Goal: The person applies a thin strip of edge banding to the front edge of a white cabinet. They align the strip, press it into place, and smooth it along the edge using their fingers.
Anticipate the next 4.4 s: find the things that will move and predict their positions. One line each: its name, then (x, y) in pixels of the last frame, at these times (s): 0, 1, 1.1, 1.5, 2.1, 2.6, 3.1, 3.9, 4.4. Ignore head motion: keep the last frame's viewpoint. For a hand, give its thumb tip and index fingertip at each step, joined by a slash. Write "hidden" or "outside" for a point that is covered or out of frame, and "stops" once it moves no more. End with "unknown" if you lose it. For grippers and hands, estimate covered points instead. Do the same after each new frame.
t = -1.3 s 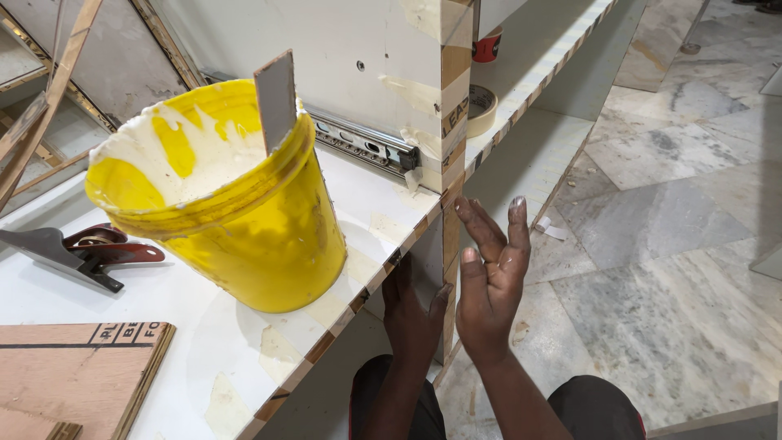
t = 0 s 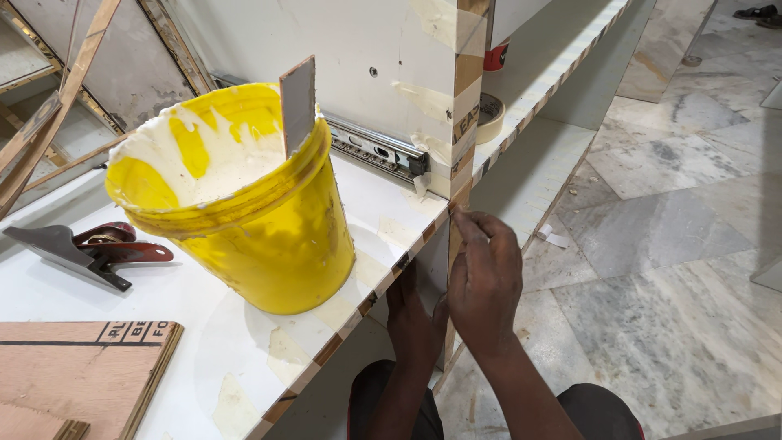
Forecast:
copper-gold edge banding strip: (455, 248) (461, 267) (460, 282) (396, 285) (326, 347) (316, 358) (313, 360) (319, 366) (316, 384)
left hand: (450, 301)/(408, 264) (458, 307)/(411, 269) (461, 316)/(411, 277) (454, 381)/(414, 352) (442, 401)/(431, 394) (434, 400)/(428, 399) (435, 404)/(425, 391) (447, 395)/(428, 392) (442, 403)/(424, 400)
right hand: (468, 246)/(459, 212) (504, 300)/(507, 281) (501, 318)/(505, 303) (473, 402)/(471, 393) (445, 424)/(449, 400) (442, 427)/(443, 404) (445, 416)/(448, 389) (449, 408)/(455, 391) (452, 406)/(447, 390)

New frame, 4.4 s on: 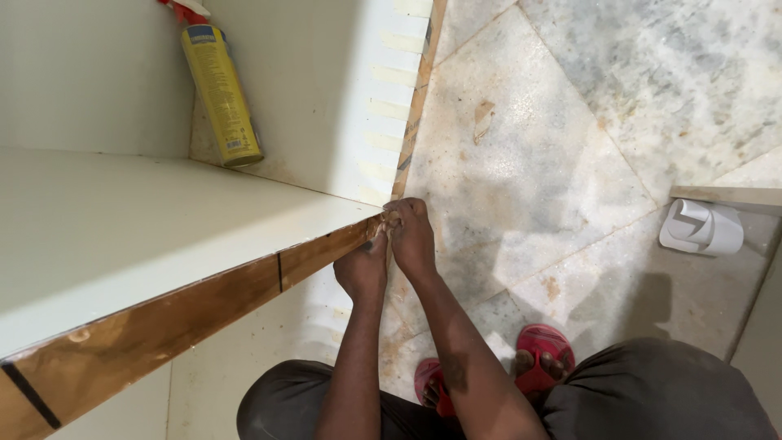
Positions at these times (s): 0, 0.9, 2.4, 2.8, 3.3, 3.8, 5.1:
copper-gold edge banding strip: (183, 315) (197, 298) (182, 290) (116, 304) (104, 334) (98, 316) outside
left hand: (385, 229)/(364, 230) (390, 230)/(362, 226) (391, 225)/(354, 231) (338, 267)/(250, 260) (298, 304)/(185, 296) (288, 299)/(149, 302) outside
right hand: (401, 224)/(388, 207) (407, 225)/(403, 202) (407, 224)/(429, 206) (369, 201)/(395, 161) (384, 202)/(392, 171) (370, 196)/(382, 152) (48, 342)/(133, 184)

